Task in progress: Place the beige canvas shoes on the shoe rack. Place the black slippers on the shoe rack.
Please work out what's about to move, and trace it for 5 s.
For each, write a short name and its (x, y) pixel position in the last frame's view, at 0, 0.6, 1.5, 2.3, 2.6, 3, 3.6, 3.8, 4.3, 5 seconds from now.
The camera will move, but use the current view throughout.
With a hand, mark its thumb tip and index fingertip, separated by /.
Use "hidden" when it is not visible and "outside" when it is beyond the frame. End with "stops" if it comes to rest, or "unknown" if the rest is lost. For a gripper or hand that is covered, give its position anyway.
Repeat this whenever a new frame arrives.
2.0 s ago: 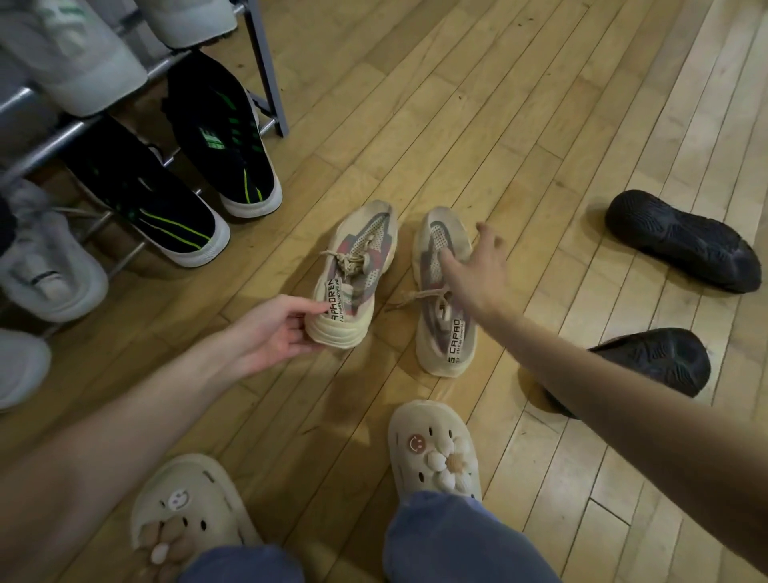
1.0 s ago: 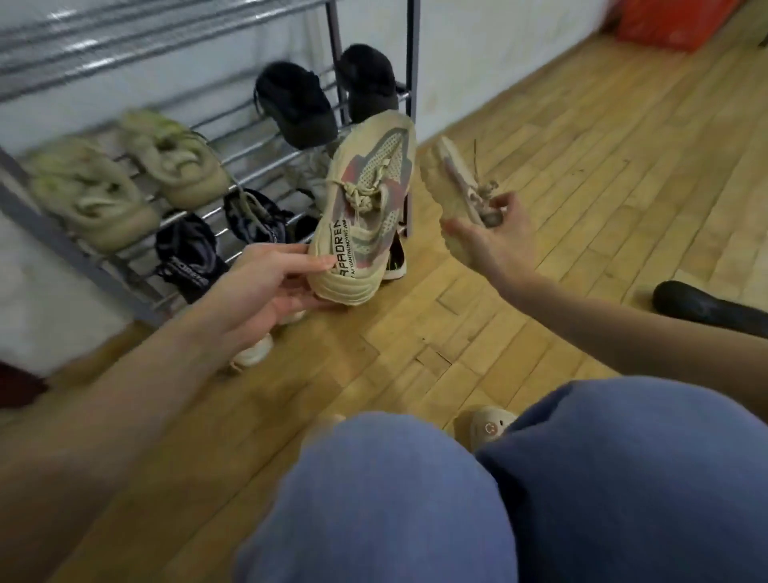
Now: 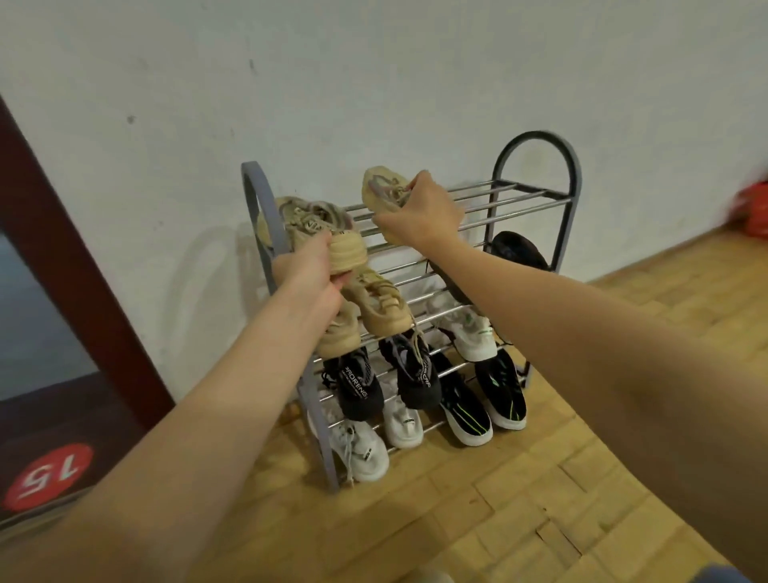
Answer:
black slipper with red tabs: hidden hidden outside (687, 492) (664, 507) (637, 506) (676, 497) (655, 492) (614, 433) (573, 220)
black slipper with red tabs: outside outside outside outside outside outside outside outside outside (740, 150)
left hand: (331, 229)/(320, 240) (421, 328)/(425, 330) (680, 493)/(685, 492) (595, 474)/(596, 473) (599, 504)/(596, 527) (622, 525)/(612, 517) (653, 509)/(651, 503) (633, 499)/(634, 500) (595, 429)/(599, 437) (547, 224)/(554, 229)
right hand: (377, 215)/(408, 198) (474, 282)/(490, 235) outside (669, 509)/(727, 497) (657, 540)/(686, 527) (758, 545)/(767, 525) outside outside (728, 503)/(694, 442) (698, 202)/(719, 166)

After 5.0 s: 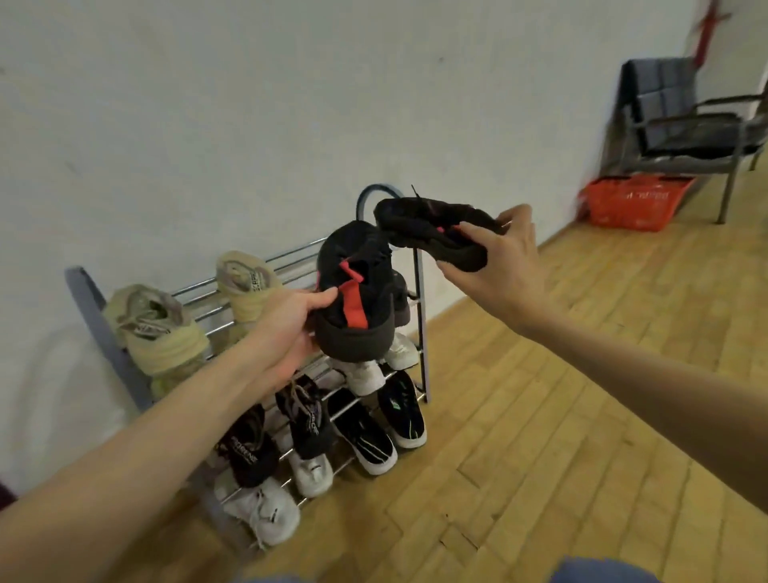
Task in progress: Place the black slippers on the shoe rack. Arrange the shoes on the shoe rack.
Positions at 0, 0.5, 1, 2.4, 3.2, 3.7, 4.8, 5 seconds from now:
beige canvas shoe with grey and pink trim: (154, 327) (154, 327) (154, 327) (154, 327) (159, 318) (160, 313) (162, 302) (162, 302)
beige canvas shoe with grey and pink trim: (250, 286) (250, 286) (250, 286) (250, 286) (247, 283) (213, 290) stops
black slipper with red tabs: (355, 290) (329, 236) (341, 245) (348, 239) stops
black slipper with red tabs: (439, 232) (378, 217) (373, 226) (390, 226) stops
tan lace-up sneaker: hidden (257, 368) (257, 368) (257, 368) (257, 368) (257, 368) (242, 360) (242, 358)
left hand: (336, 296)/(349, 295) (324, 229)/(327, 228) (336, 238)/(331, 237) (327, 250)/(313, 230) (188, 360)/(172, 328) (171, 349)/(165, 323) (200, 416)/(192, 382) (213, 428)/(200, 397)
right hand: (443, 261)/(456, 229) (377, 228)/(384, 216) (377, 235)/(389, 216) (357, 288)/(365, 261) (234, 315)/(247, 281) (206, 323)/(214, 290) (258, 407)/(250, 362) (248, 404)/(245, 363)

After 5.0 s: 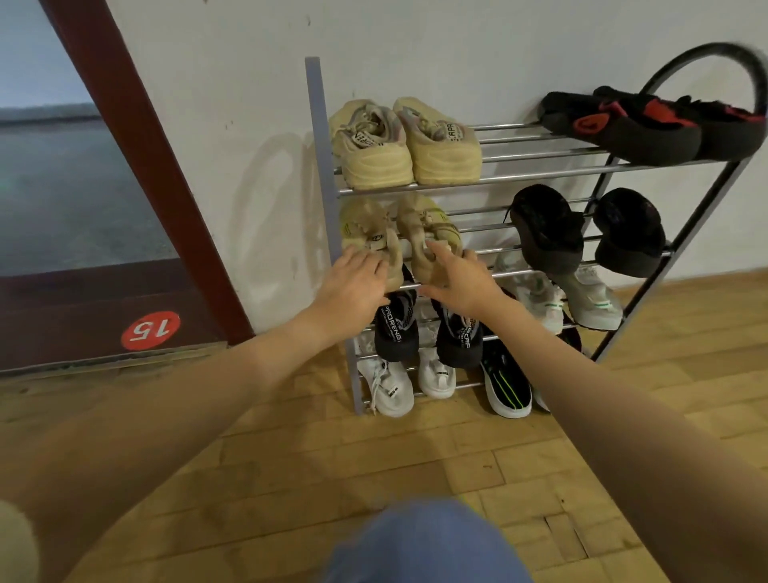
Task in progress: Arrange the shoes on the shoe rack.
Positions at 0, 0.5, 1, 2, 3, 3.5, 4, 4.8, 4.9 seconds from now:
tan lace-up sneaker: (427, 236) (420, 237) (424, 242) (422, 241) (403, 243) stops
plain black shoe: (547, 228) (547, 228) (547, 228) (547, 228) (550, 225) (552, 225) (550, 228) (580, 227) (580, 226)
left hand: (381, 294)/(378, 258) (368, 304)/(368, 277) (369, 300)/(368, 276) (370, 305)/(368, 275) (583, 262)/(579, 218) (587, 266)/(570, 223) (578, 272)/(558, 224) (619, 257)/(588, 222) (623, 256)/(592, 222)
right hand: (418, 287)/(429, 242) (417, 281)/(419, 253) (497, 283)/(500, 290) (447, 245)/(434, 233) (598, 250)/(639, 223) (614, 245)/(643, 221) (631, 252)/(656, 223) (647, 250)/(665, 225) (649, 251)/(667, 225)

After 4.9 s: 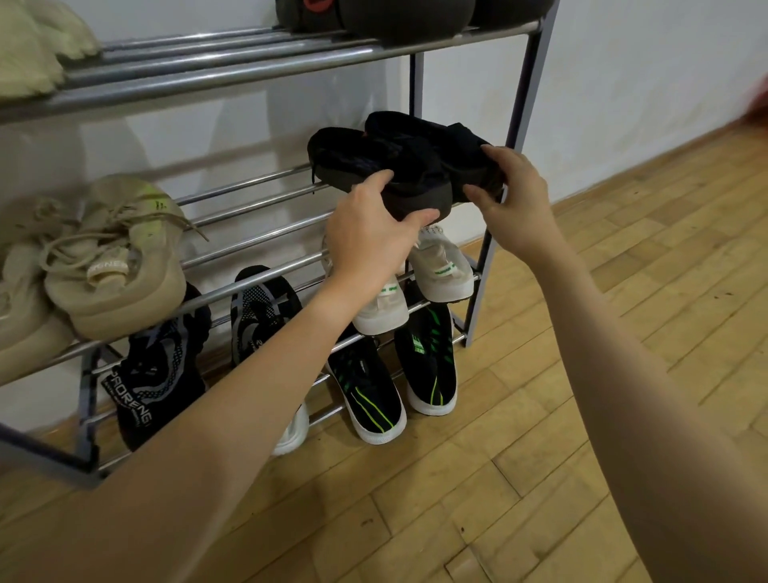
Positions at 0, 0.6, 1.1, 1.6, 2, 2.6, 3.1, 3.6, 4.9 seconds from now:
plain black shoe: (442, 149) (462, 198) (462, 198) (462, 198) (462, 198) hidden hidden hidden hidden
white sneaker with green stripes: (379, 303) (370, 284) (367, 280) (388, 262) stops
white sneaker with green stripes: (439, 264) (421, 258) (424, 251) (437, 253) (439, 269) stops
black sneaker with neon green stripes: (366, 387) (366, 387) (366, 387) (366, 387) (366, 387) (359, 370) (362, 368) (367, 351) (382, 336)
black sneaker with neon green stripes: (426, 353) (426, 353) (426, 353) (426, 353) (426, 353) (427, 349) (420, 337) (417, 321) (422, 329)
left hand: (435, 201)/(389, 160) (384, 326)/(373, 297) (392, 320)/(374, 286) (427, 296)/(408, 288) (396, 333)/(386, 311) (374, 409)/(361, 422) (375, 419)/(364, 416) (379, 389)/(369, 391) (328, 461)/(337, 449)
right hand: (473, 186)/(485, 146) (424, 301)/(445, 256) (453, 279)/(455, 269) (460, 272)/(459, 258) (468, 338)/(478, 304) (405, 398)/(442, 363) (423, 379)/(436, 353) (431, 352)/(433, 333) (409, 406)/(418, 381)

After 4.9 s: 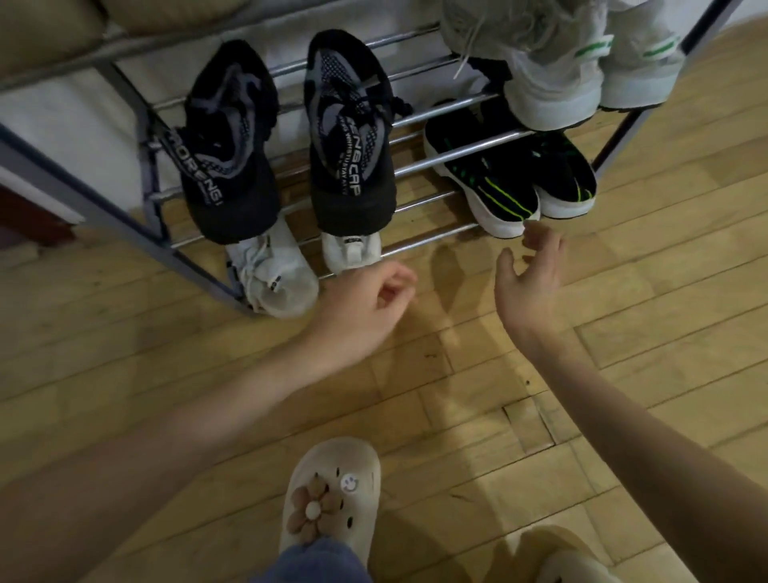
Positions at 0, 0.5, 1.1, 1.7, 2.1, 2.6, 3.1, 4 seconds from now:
black and grey knit sneaker with lettering: (226, 142) (224, 126) (208, 156) (187, 156) (184, 149) (189, 158) stops
black and grey knit sneaker with lettering: (350, 132) (352, 134) (339, 129) (287, 140) (277, 130) (283, 140) stops
white lace-up sneaker: (274, 272) (274, 272) (274, 272) (274, 272) (274, 272) (267, 268) (264, 268) (259, 260)
white lace-up sneaker: (350, 250) (350, 250) (350, 250) (350, 250) (350, 250) (348, 223) (352, 224) (341, 236)
left hand: (414, 288)/(422, 279) (283, 206)/(233, 127) (241, 226)/(199, 168) (226, 228)/(165, 149) (218, 233)/(166, 157) (293, 292)/(281, 309) (286, 297)/(279, 297) (268, 282)/(266, 287)
right hand: (507, 252)/(525, 226) (317, 203)/(366, 118) (286, 187)/(330, 122) (249, 206)/(268, 125) (247, 202)/(285, 112) (335, 279)/(375, 240) (324, 258)/(368, 243) (321, 266)/(359, 243)

